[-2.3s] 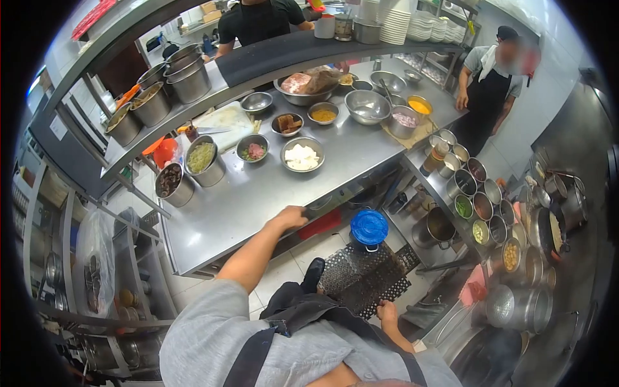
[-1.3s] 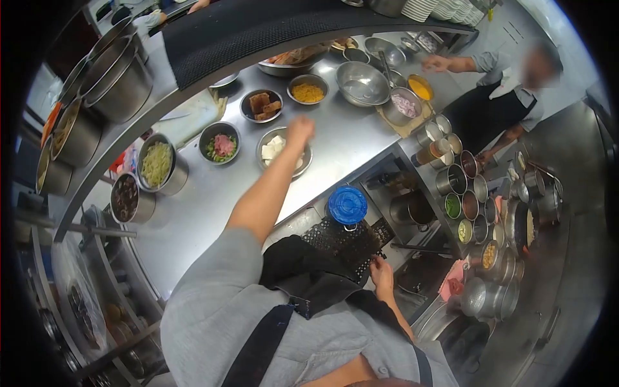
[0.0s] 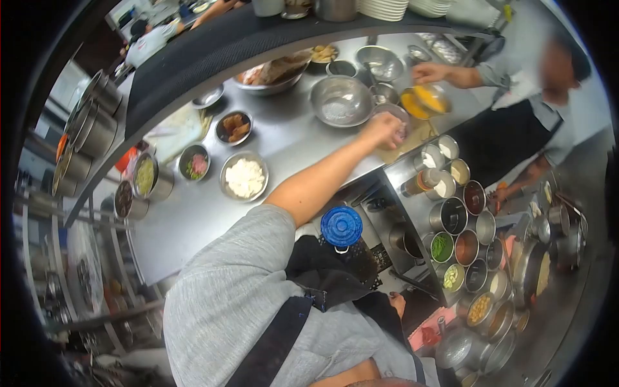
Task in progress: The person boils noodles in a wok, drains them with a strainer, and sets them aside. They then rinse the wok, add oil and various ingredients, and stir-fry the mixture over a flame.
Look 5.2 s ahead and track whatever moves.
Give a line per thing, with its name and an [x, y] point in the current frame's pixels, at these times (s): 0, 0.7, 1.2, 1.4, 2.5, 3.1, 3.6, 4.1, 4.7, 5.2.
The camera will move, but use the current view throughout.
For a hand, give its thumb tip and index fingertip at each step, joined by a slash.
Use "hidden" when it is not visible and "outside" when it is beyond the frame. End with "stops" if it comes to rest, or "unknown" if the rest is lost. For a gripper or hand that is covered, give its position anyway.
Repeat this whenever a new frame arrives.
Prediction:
steel bowl of tofu cubes: [244, 177] [244, 177] [244, 177] [247, 174] [434, 321] [450, 341] [452, 349] stops
left hand: [399, 123]/[398, 125] [304, 221]/[310, 217] [243, 202]/[251, 202] [236, 187]/[242, 184] [423, 314]/[425, 311] [450, 335]/[450, 334] [453, 345]/[458, 342] [330, 355]/[330, 354] [344, 347]/[343, 345] [342, 325]/[343, 322]
right hand: [391, 297]/[392, 291] [362, 294]/[363, 289] [310, 307]/[315, 305] [311, 323]/[313, 320] [315, 357]/[316, 355] [302, 359]/[302, 359] [309, 365]/[310, 363] [234, 330]/[234, 328] [229, 317]/[230, 317] [233, 338]/[234, 338]

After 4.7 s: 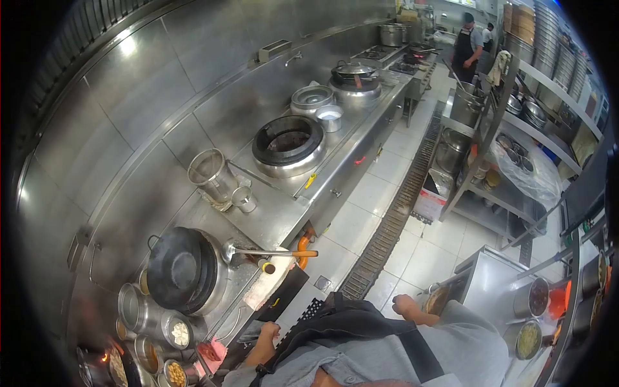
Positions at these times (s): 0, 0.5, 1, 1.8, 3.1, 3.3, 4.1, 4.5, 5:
dark red cloth: [208, 352] [208, 352] [208, 352] [208, 352] [208, 352] [208, 352] [205, 349] [213, 347] [162, 350]
left hand: [280, 329]/[281, 328] [293, 345]/[293, 345] [290, 341]/[288, 343] [295, 352]/[294, 355] [287, 341]/[290, 345] [296, 353]/[300, 357] [206, 352]/[201, 356] [214, 348]/[209, 351] [161, 347]/[157, 347]
right hand: [396, 305]/[395, 302] [382, 286]/[380, 283] [387, 292]/[387, 285] [387, 296]/[389, 295] [386, 300]/[390, 300] [373, 293]/[376, 293] [321, 293]/[324, 292] [280, 306]/[282, 303] [277, 267]/[274, 261]

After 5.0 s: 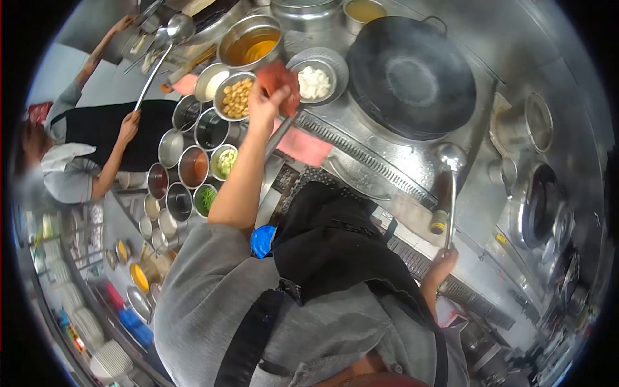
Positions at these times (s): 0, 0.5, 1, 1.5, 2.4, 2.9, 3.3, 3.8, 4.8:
dark red cloth: [279, 85] [294, 151] [294, 136] [271, 208] [256, 220] [259, 231] [258, 213] [264, 208] [345, 138]
long steel ladle with wooden grip: [453, 198] [460, 197] [478, 135] [252, 133] [256, 137] [262, 137] [341, 98] [408, 94] [439, 112]
left hand: [287, 93]/[281, 80] [298, 161]/[287, 151] [290, 147]/[286, 138] [271, 210]/[265, 207] [259, 225]/[252, 221] [264, 234]/[257, 232] [265, 217]/[256, 213] [270, 214]/[263, 209] [347, 118]/[353, 127]
right hand: [441, 249]/[447, 245] [449, 253]/[451, 251] [431, 229]/[436, 225] [277, 181]/[261, 158] [272, 181]/[265, 160] [281, 191]/[274, 169] [361, 174]/[361, 146] [409, 168]/[418, 143] [444, 171]/[452, 149]

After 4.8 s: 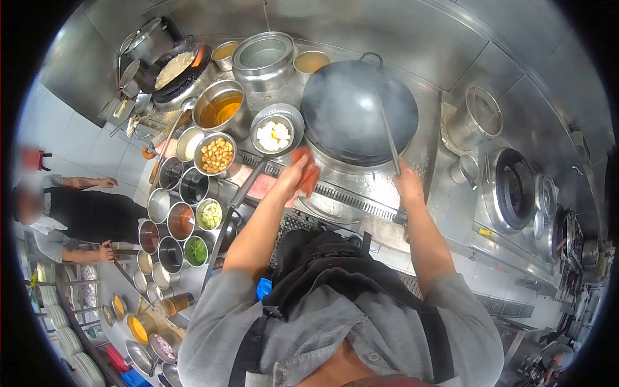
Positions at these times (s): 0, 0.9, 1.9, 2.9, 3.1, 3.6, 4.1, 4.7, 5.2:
dark red cloth: [306, 174] [308, 151] [293, 206] [302, 180] [304, 175] [315, 175] [338, 150] [294, 183] [285, 190]
long steel ladle with wooden grip: [388, 135] [381, 182] [401, 186] [375, 104] [372, 99] [411, 152] [373, 121] [235, 110] [251, 100]
large black wok: [360, 111] [350, 111] [327, 133] [305, 104] [308, 103] [338, 108] [353, 107] stops
left hand: [303, 157]/[311, 163] [314, 145]/[315, 148] [287, 197]/[281, 201] [291, 170]/[308, 168] [296, 168]/[311, 167] [316, 173]/[321, 173] [341, 148]/[342, 150] [288, 188]/[280, 184] [281, 194]/[265, 185]
right hand: [398, 181]/[401, 160] [397, 254]/[403, 232] [447, 279]/[444, 249] [464, 200]/[447, 158] [469, 195]/[452, 150] [448, 242]/[450, 217] [385, 199]/[392, 176] [270, 121]/[263, 109] [279, 124]/[279, 113]

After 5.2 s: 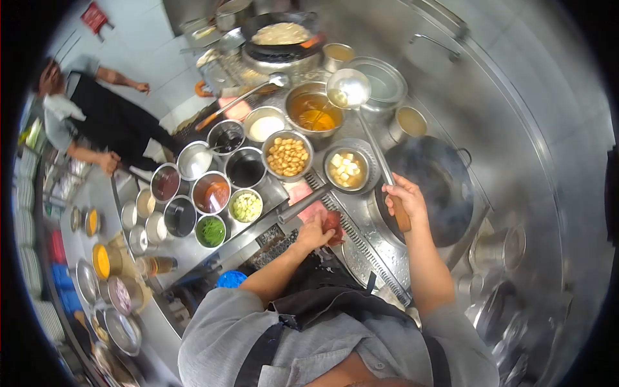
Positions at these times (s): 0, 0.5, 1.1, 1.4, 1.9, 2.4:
long steel ladle with wooden grip: [374, 145] [474, 235] [421, 223] [333, 192] [323, 206] [357, 204]
left hand: [332, 234]/[320, 215] [262, 275]/[257, 274] [283, 258]/[282, 256] [257, 282]/[254, 283] [261, 279]/[259, 280] [298, 270]/[297, 263]
right hand: [389, 189]/[389, 174] [466, 272]/[474, 256] [411, 278]/[422, 258] [360, 254]/[363, 230] [340, 254]/[343, 232] [371, 264]/[375, 243]

